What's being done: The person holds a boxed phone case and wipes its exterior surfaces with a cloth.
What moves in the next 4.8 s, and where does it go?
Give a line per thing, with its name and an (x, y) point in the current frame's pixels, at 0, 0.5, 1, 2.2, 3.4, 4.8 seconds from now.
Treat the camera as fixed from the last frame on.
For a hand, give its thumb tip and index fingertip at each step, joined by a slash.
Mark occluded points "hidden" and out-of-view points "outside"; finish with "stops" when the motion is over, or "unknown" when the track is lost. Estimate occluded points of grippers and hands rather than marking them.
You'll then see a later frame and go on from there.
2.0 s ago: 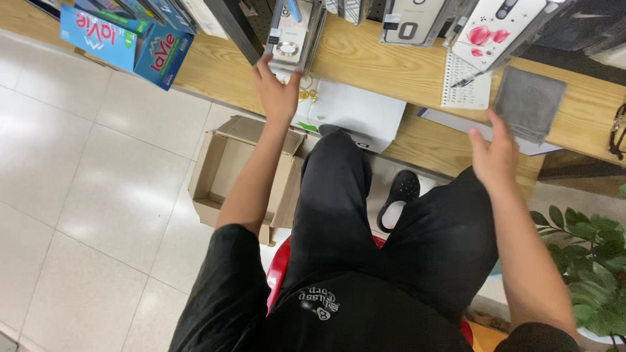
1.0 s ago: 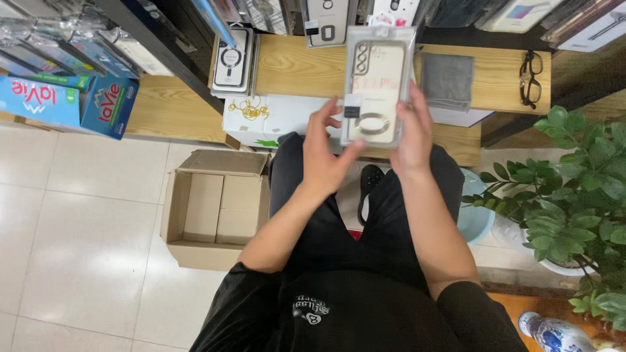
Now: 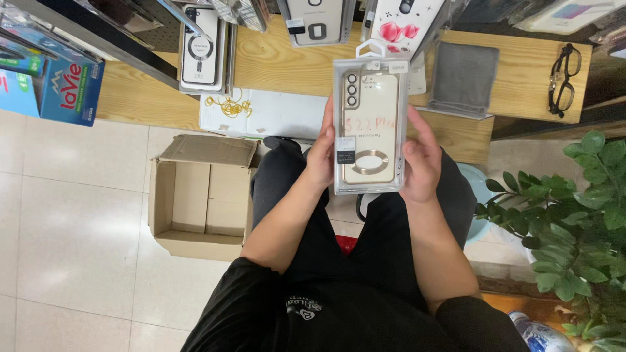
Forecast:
boxed gold-trimmed phone case: (370, 125) (356, 126) (374, 114) (341, 127) (363, 109) (351, 129)
left hand: (334, 129)/(339, 88) (363, 158)/(329, 79) (352, 150)/(357, 111) (347, 117)/(363, 100) (340, 117)/(331, 80) (313, 110)/(365, 103)
right hand: (410, 146)/(411, 113) (378, 131)/(373, 123) (386, 131)/(389, 114) (352, 202)/(365, 161) (391, 144)/(393, 127) (355, 188)/(364, 156)

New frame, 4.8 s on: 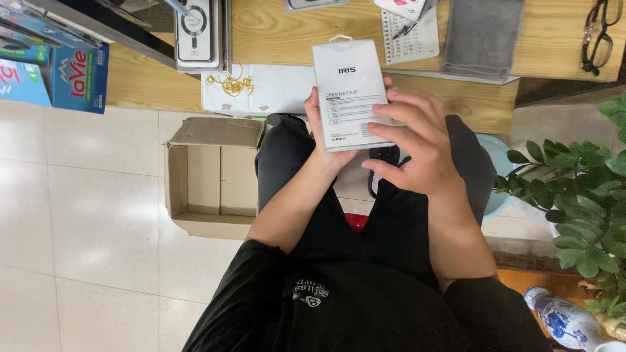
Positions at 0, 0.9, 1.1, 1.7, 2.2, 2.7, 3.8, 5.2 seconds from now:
boxed gold-trimmed phone case: (351, 96) (389, 102) (389, 129) (381, 145) (382, 128) (363, 114) (375, 168) (363, 155)
gray cloth: (481, 39) (481, 39) (481, 39) (481, 39) (481, 39) (488, 43) (382, 163) (377, 145)
left hand: (314, 79)/(371, 68) (406, 154)/(359, 68) (378, 148)/(352, 95) (368, 134)/(364, 120) (355, 91)/(408, 96) (327, 83)/(389, 78) (348, 130)/(387, 118) (329, 124)/(374, 117)
right hand: (358, 160)/(366, 126) (397, 144)/(427, 107) (414, 137)/(424, 126) (409, 132)/(413, 119) (436, 80)/(439, 59) (472, 77)/(471, 50) (341, 200)/(362, 137) (354, 147)/(382, 98)

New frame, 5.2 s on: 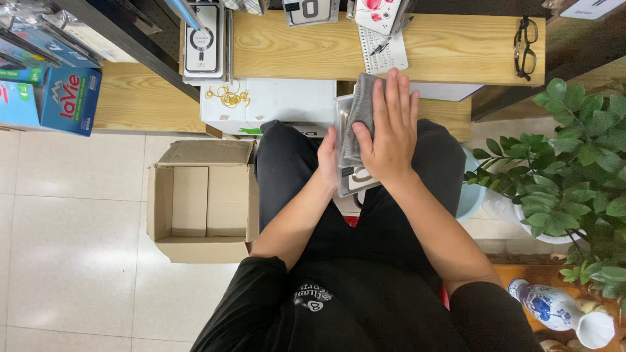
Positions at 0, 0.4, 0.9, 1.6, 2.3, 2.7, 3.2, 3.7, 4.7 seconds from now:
boxed gold-trimmed phone case: (356, 147) (357, 135) (359, 145) (356, 132) (348, 128) (359, 126) (344, 127) (358, 136) (362, 140)
gray cloth: (372, 122) (354, 175) (352, 171) (350, 167) (346, 164) (351, 137) (343, 171) (352, 140) (380, 143)
left hand: (325, 120)/(362, 113) (316, 115)/(369, 103) (346, 130)/(358, 89) (332, 119)/(364, 108) (340, 128)/(337, 93) (353, 125)/(350, 95) (315, 118)/(347, 100) (319, 117)/(358, 105) (329, 119)/(354, 113)
right hand: (353, 125)/(374, 82) (340, 175)/(351, 141) unknown

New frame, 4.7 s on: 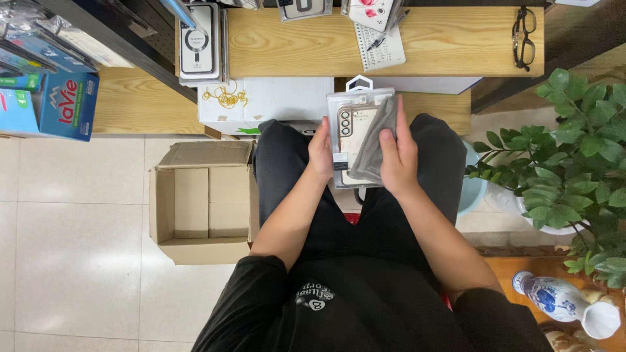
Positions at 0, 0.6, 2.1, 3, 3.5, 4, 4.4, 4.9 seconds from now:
boxed gold-trimmed phone case: (360, 138) (360, 137) (354, 121) (340, 116) (339, 124) (340, 125) (340, 123) (370, 131)
gray cloth: (378, 140) (381, 128) (371, 142) (361, 153) (370, 150) (374, 147) (376, 169) (389, 152)
left hand: (326, 117)/(351, 110) (340, 113)/(355, 102) (322, 112)/(354, 103) (304, 100)/(351, 84) (305, 104)/(351, 93) (303, 101)/(354, 94) (301, 104)/(360, 90) (337, 119)/(358, 109)
right hand: (389, 131)/(402, 100) (393, 115)/(404, 85) (345, 143)/(345, 116) (336, 176)/(332, 154) (348, 174)/(340, 157) (358, 173)/(347, 159) (382, 164)/(379, 146) (402, 137)/(407, 113)

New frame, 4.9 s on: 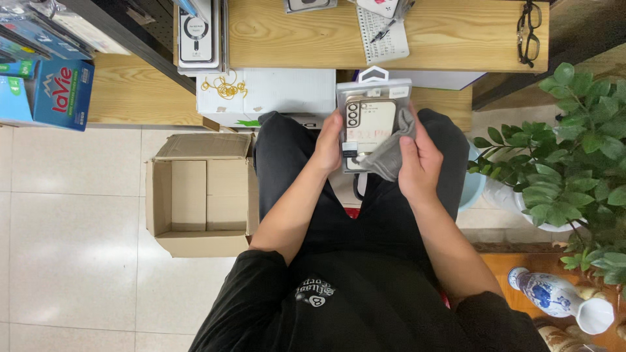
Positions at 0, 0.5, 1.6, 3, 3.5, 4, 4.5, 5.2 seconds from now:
boxed gold-trimmed phone case: (372, 127) (356, 119) (355, 111) (356, 146) (366, 158) (342, 174) (354, 194) (310, 184)
gray cloth: (391, 149) (377, 157) (371, 165) (414, 146) (420, 154) (414, 166) (407, 184) (371, 205)
left hand: (339, 114)/(360, 105) (328, 97)/(345, 102) (322, 96)/(320, 79) (330, 146)/(382, 114) (344, 165)/(398, 134) (323, 181)/(382, 156) (326, 214)/(390, 167) (271, 185)/(343, 153)
right hand: (405, 134)/(410, 110) (387, 141)/(393, 118) (376, 153)/(390, 130) (434, 111)/(425, 98) (432, 117)/(424, 108) (425, 137)/(415, 136) (407, 147)/(396, 150) (411, 170)/(364, 162)

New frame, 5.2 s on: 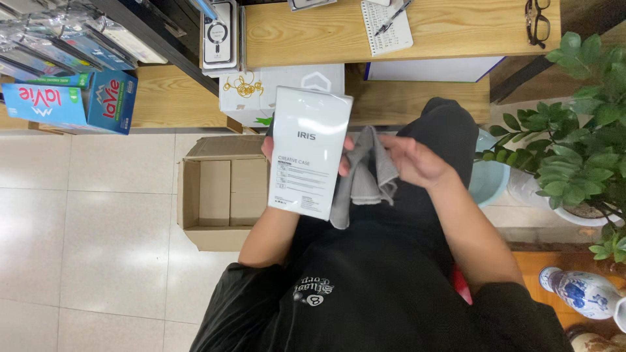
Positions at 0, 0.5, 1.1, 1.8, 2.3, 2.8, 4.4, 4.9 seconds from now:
boxed gold-trimmed phone case: (307, 154) (304, 155) (305, 150) (300, 148) (349, 161) (357, 162) (341, 150) (349, 160)
gray cloth: (366, 174) (356, 159) (374, 146) (372, 153) (364, 125) (356, 140) hidden (338, 193)
left hand: (271, 153)/(338, 125) (266, 159)/(318, 122) (271, 156)/(307, 110) (269, 171)/(312, 105) (331, 171)/(356, 144) (315, 158)/(359, 127) (332, 150)/(347, 148) (352, 149)/(356, 146)
right hand: (403, 139)/(361, 137) (399, 153)/(405, 113) (397, 137)/(389, 130) (395, 156)/(400, 151) (372, 164)/(372, 136) (326, 201)/(331, 132) unknown

